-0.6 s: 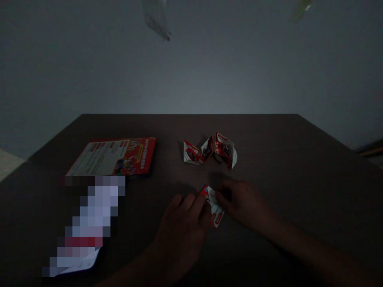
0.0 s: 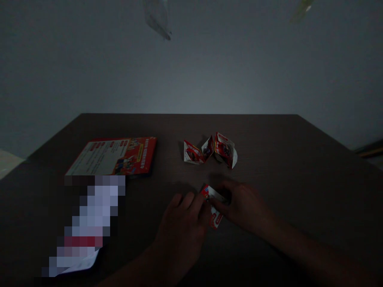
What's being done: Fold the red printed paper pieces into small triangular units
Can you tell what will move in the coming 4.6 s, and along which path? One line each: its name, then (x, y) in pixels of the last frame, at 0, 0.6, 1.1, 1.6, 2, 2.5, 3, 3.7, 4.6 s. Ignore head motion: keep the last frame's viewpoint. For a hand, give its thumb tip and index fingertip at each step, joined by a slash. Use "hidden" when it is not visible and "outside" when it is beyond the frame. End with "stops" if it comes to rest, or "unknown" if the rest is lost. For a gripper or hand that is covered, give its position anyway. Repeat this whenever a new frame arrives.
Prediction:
left hand: (205, 217)/(210, 207) (204, 218)/(210, 207) (205, 218)/(210, 208) (205, 217)/(209, 209) (203, 217)/(209, 209) (202, 217)/(209, 208) (199, 214)/(199, 216) (206, 207)/(199, 201) (214, 206)/(212, 204)
right hand: (214, 200)/(218, 198) (215, 201)/(217, 194) (219, 200)/(220, 195) (221, 200)/(221, 195) (222, 199)/(223, 196) (223, 200)/(222, 195) (223, 199)/(224, 197) (223, 200)/(224, 196) (221, 205)/(220, 209)

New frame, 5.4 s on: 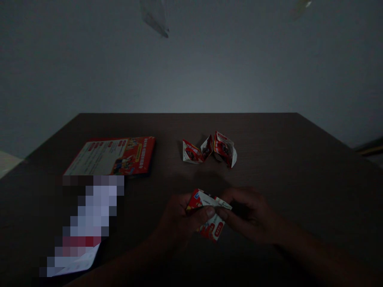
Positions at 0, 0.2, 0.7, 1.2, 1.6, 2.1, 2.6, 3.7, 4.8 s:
red and white folded printed paper: (209, 212) (207, 209) (211, 214) (210, 216) (209, 214) (209, 209) (211, 211) (226, 219) (215, 212)
left hand: (215, 210)/(214, 213) (212, 207)/(212, 211) (216, 213)/(216, 216) (218, 213)/(218, 215) (217, 210)/(216, 211) (214, 207)/(216, 205) (215, 209)/(216, 206) (209, 203)/(212, 220) (203, 219)/(215, 215)
right hand: (221, 212)/(223, 215) (221, 208)/(220, 197) (221, 217)/(223, 226) (224, 212)/(230, 230) (224, 209)/(232, 228) (226, 204)/(233, 225) (230, 196)/(225, 208) (232, 211)/(227, 203) (219, 201)/(215, 176)

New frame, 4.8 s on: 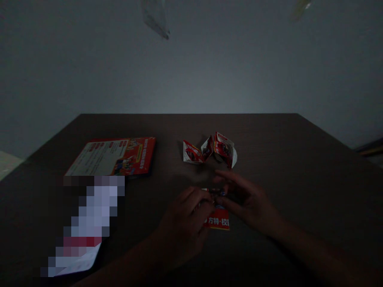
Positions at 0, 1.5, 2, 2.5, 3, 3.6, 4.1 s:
red and white folded printed paper: (215, 210) (207, 192) (208, 193) (208, 193) (208, 199) (211, 203) (215, 202)
left hand: (203, 218)/(216, 213) (197, 202)/(196, 205) (193, 200)/(194, 204) (193, 199)/(193, 202) (196, 200)/(195, 204) (208, 213)/(209, 199) (208, 206)/(212, 204)
right hand: (219, 199)/(215, 175) (225, 199)/(219, 201) (222, 195)/(223, 199) (221, 192)/(222, 196) (219, 193)/(224, 201) (220, 195)/(225, 204) (221, 190)/(225, 202)

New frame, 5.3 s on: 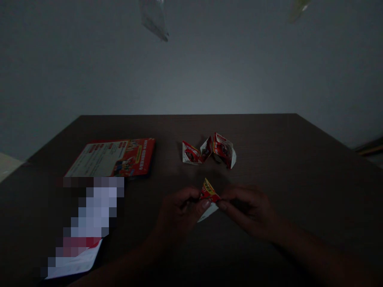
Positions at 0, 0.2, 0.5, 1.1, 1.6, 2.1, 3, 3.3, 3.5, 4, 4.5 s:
red and white folded printed paper: (209, 199) (208, 200) (209, 199) (208, 201) (209, 203) (210, 205) (209, 205) (209, 206) (207, 206) (208, 208) (212, 203)
left hand: (208, 201)/(209, 206) (207, 202)/(208, 204) (206, 200)/(208, 202) (209, 203)/(209, 206) (206, 204)/(205, 212) (205, 205)/(209, 205) (206, 204)/(213, 199) (207, 204)/(211, 201) (206, 203)/(211, 200) (207, 207)/(213, 204) (217, 231)/(214, 202)
right hand: (221, 206)/(219, 209) (219, 207)/(220, 209) (219, 210)/(219, 211) (222, 208)/(221, 215) (222, 207)/(221, 215) (222, 208)/(219, 211) (223, 207)/(214, 207) (223, 211)/(215, 200) (223, 217)/(217, 206) (221, 216)/(217, 210) (224, 211)/(222, 211)

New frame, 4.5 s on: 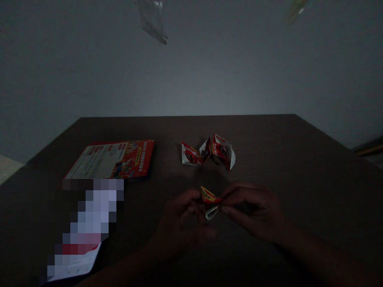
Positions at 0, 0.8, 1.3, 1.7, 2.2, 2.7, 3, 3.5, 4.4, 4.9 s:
red and white folded printed paper: (211, 203) (208, 208) (208, 209) (210, 210) (211, 209) (211, 211) (208, 208) (211, 210) (220, 226) (220, 219)
left hand: (216, 231)/(213, 203) (207, 211)/(207, 210) (206, 209)/(208, 211) (205, 211)/(208, 212) (200, 211)/(203, 203) (198, 210)/(202, 209) (210, 214)/(208, 202) (211, 213)/(210, 212) (217, 217)/(216, 235) (218, 213)/(217, 231)
right hand: (223, 211)/(221, 212) (223, 216)/(222, 219) (223, 215)/(222, 219) (224, 211)/(226, 213) (225, 210)/(228, 210) (224, 211)/(227, 212) (223, 211)/(226, 210) (221, 217)/(218, 215) (222, 216)/(233, 226) (222, 219)/(232, 232)

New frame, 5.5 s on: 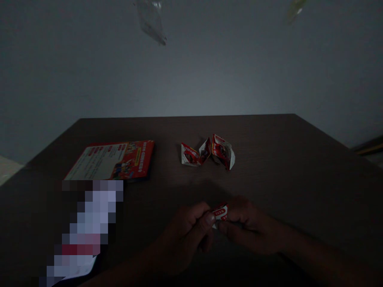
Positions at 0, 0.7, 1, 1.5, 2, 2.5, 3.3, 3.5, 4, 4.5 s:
red and white folded printed paper: (218, 216) (222, 225) (224, 229) (221, 228) (220, 224) (218, 218) (217, 213) stops
left hand: (215, 215)/(213, 233) (218, 221)/(215, 240) (220, 224)/(215, 243) (218, 222)/(213, 245) (216, 220)/(213, 240) (213, 216)/(212, 237) (215, 219)/(207, 237) (215, 228)/(209, 230) (217, 224)/(210, 233) (218, 222)/(212, 230)
right hand: (217, 237)/(216, 250) (225, 221)/(237, 236) (225, 214)/(240, 229) (224, 217)/(238, 231) (221, 220)/(233, 237) (220, 228)/(227, 244) (219, 233)/(222, 246) (219, 236)/(224, 244) (218, 233)/(220, 247) (220, 237)/(222, 250)

